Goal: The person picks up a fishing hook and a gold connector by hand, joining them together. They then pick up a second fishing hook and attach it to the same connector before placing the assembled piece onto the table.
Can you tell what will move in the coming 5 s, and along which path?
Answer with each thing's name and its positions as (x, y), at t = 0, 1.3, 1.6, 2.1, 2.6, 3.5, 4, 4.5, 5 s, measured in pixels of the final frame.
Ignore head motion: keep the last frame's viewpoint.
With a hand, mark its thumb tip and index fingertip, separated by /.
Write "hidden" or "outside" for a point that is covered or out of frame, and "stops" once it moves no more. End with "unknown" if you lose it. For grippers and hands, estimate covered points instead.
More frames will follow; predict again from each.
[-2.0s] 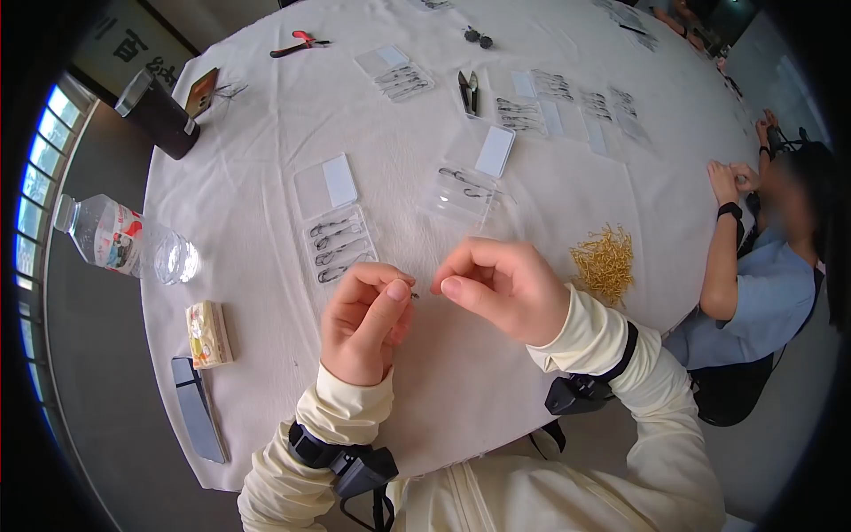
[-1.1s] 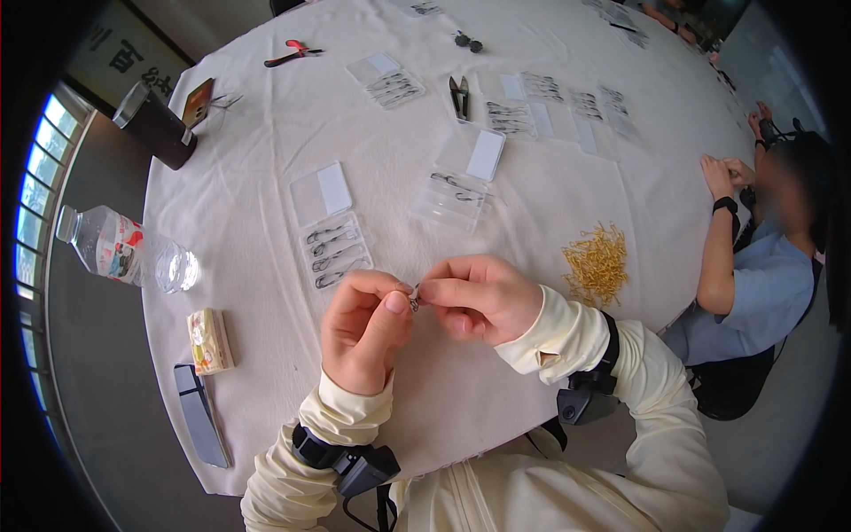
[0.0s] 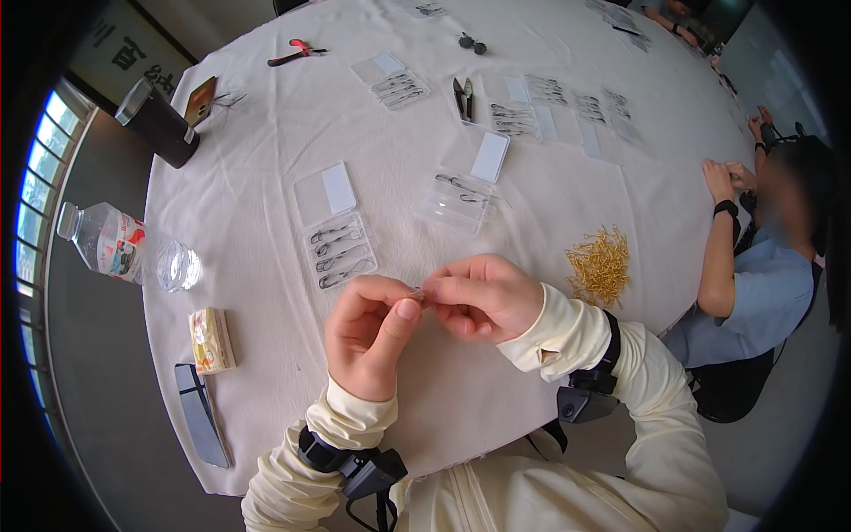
right hand: (429, 283)/(421, 308) (442, 283)/(440, 280) (435, 290)/(424, 289) (434, 296)/(426, 290) (440, 290)/(432, 287) (432, 298)/(427, 295) (436, 289)/(436, 286) (442, 296)/(446, 293) (444, 300)/(449, 298)

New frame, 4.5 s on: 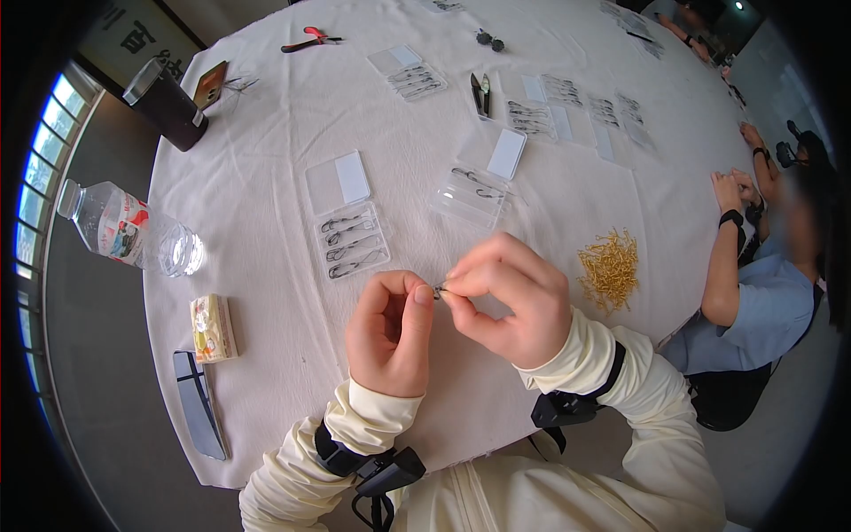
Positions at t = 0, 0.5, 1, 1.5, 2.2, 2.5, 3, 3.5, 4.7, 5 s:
dark fishing hook with cord loop: (437, 291) (441, 290) (441, 299) (437, 301) (450, 285) (448, 293) (433, 308) (439, 294) (451, 307) (445, 307)
left hand: (423, 289)/(423, 292) (425, 295)/(422, 295) (426, 292)/(426, 296) (415, 287)/(418, 292) (421, 291)/(420, 295) (406, 287)/(413, 295) (412, 288)/(409, 293) (422, 295)/(419, 297) (434, 312)/(434, 310) (428, 300)/(430, 302)
right hand: (458, 290)/(464, 287) (460, 294)/(467, 292) (463, 294)/(482, 285) (450, 283)/(439, 321) (462, 281)/(463, 283) (463, 289)/(469, 287) (448, 304)/(444, 304) (453, 292)/(459, 287) (458, 314)/(476, 302) (467, 303)/(457, 298)

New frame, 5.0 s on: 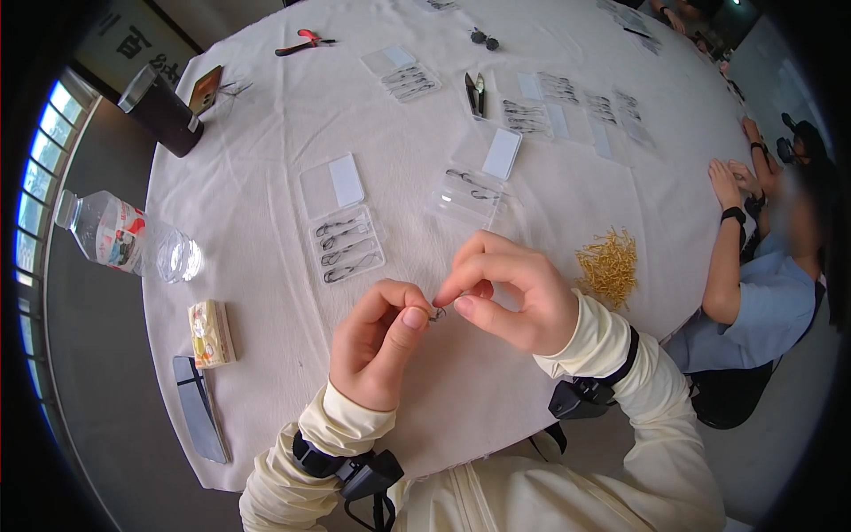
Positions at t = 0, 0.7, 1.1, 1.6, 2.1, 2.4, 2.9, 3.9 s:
dark fishing hook with cord loop: (439, 313) (443, 301) (446, 310) (445, 312) (463, 291) (462, 282) (452, 313) (445, 306)
left hand: (420, 306)/(423, 307) (416, 309)/(418, 302) (438, 317)/(441, 299) (434, 321)/(433, 313) (421, 307)/(415, 298) (405, 300)/(398, 285) (418, 319)/(400, 296) (414, 309)/(415, 307)
right hand: (461, 308)/(451, 303) (464, 301)/(462, 294) (465, 303)/(467, 298) (472, 307)/(469, 307) (488, 290)/(486, 284) (488, 280)/(488, 273) (455, 306)/(434, 294) (460, 301)/(462, 297)

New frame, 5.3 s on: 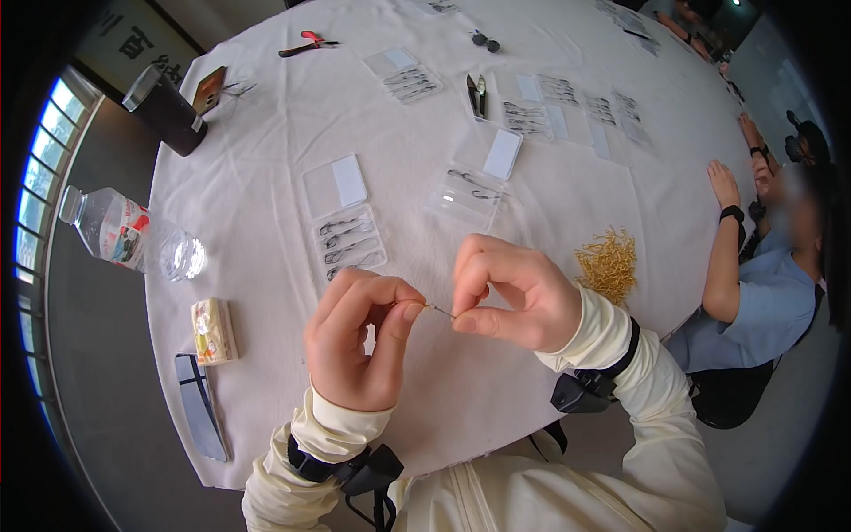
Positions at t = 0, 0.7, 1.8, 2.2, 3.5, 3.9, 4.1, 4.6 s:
dark fishing hook with cord loop: (448, 314) (542, 252) (679, 207) (679, 207) (679, 207) (679, 207) hidden hidden
small gold connector: (431, 306) (576, 244) (668, 191) (668, 191) (668, 191) hidden hidden hidden
dark fishing hook with cord loop: (483, 196) (483, 196) (483, 196) (483, 196) (521, 219) (472, 296) (462, 306) (457, 318)
left hand: (410, 302)/(411, 299) (442, 321)/(431, 295) (436, 318)/(439, 311) (436, 316)/(442, 312) (431, 327)/(440, 315) (419, 305)/(424, 306) (416, 301)/(415, 296) (425, 302)/(421, 297)
right hand: (461, 325)/(469, 318) (592, 243)/(599, 237) (586, 265)/(596, 263) (582, 248)/(589, 247) (524, 208)/(544, 214) (471, 290)/(476, 282) (463, 293)/(467, 269) (454, 304)/(463, 272)

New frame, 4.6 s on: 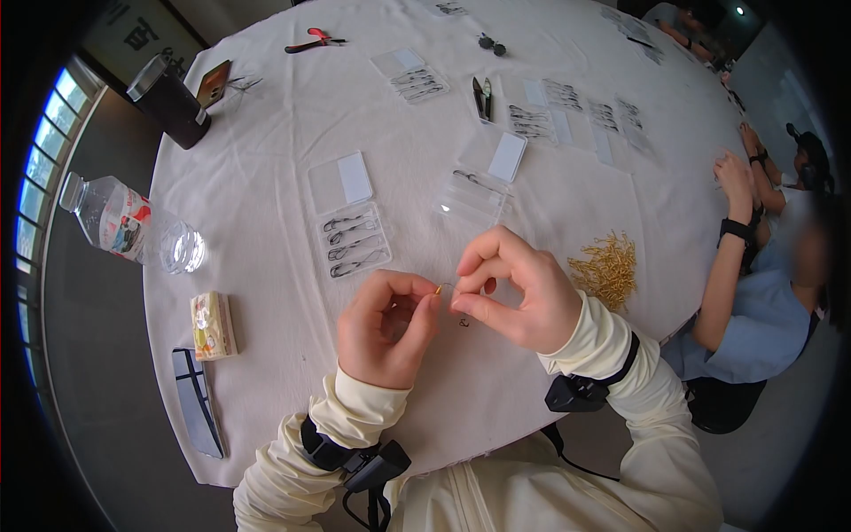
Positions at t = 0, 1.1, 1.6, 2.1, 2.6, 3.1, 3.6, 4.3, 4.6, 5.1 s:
dark fishing hook with cord loop: (463, 317) (462, 294) (466, 305) (466, 328) (458, 318) (459, 318) (457, 314) (453, 308) (452, 305) (442, 302)
small gold connector: (439, 290) (459, 304) (459, 311) hidden hidden hidden hidden hidden hidden hidden
left hand: (431, 300)/(427, 295) (441, 319)/(449, 304) (446, 320)/(458, 308) (451, 316)/(452, 311) (449, 318)/(450, 313) (452, 315)/(452, 312) (452, 316)/(450, 316) (450, 313)/(447, 315) (440, 303)/(436, 307) (451, 308)/(450, 300)
right hand: (460, 302)/(470, 270) (468, 288)/(466, 289) (468, 286)/(463, 290) (461, 297)/(454, 297) (464, 304)/(462, 296) (469, 299)/(471, 291) (471, 300)/(474, 294) (470, 293)/(471, 290) (472, 296)/(472, 292) (464, 317)/(462, 311)

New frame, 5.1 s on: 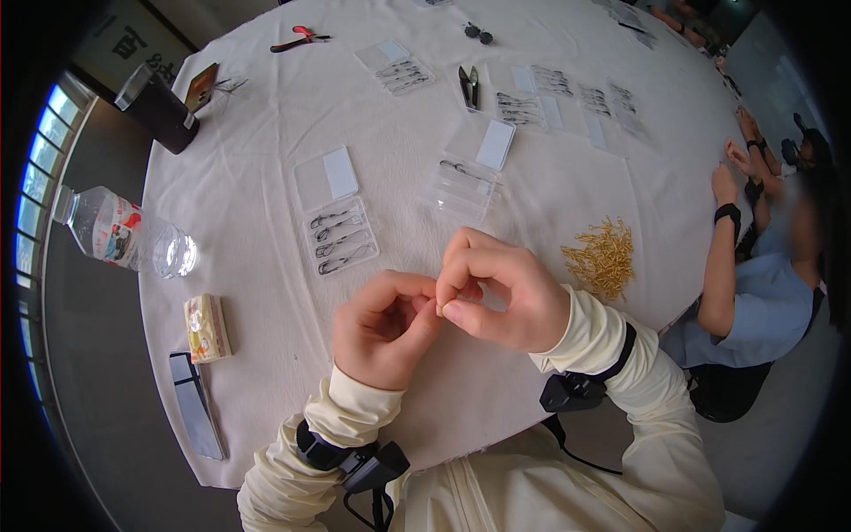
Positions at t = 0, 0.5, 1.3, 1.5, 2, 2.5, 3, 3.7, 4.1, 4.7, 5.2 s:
dark fishing hook with cord loop: (427, 296) (417, 293) (433, 285) (431, 289) (428, 282) (434, 284) (431, 287) (433, 299) (425, 293) (432, 280) (425, 308)
left hand: (438, 302)/(436, 295) (399, 286)/(406, 282) (399, 279)/(403, 279) (410, 282)/(414, 281) (414, 284)/(417, 286) (420, 294)/(414, 296) (418, 293)/(413, 296) (421, 291)/(418, 294) (399, 285)/(404, 284) (395, 279)/(401, 286) (391, 283)/(401, 291)
right hand: (450, 311)/(448, 305) (455, 278)/(447, 300) (446, 269)/(440, 269) (443, 274)/(434, 273) (445, 279)/(447, 271) (451, 286)/(456, 278) (450, 289)/(448, 279) (454, 293)/(460, 286) (444, 286)/(429, 306) (447, 275)/(447, 273) (439, 300)/(443, 297)

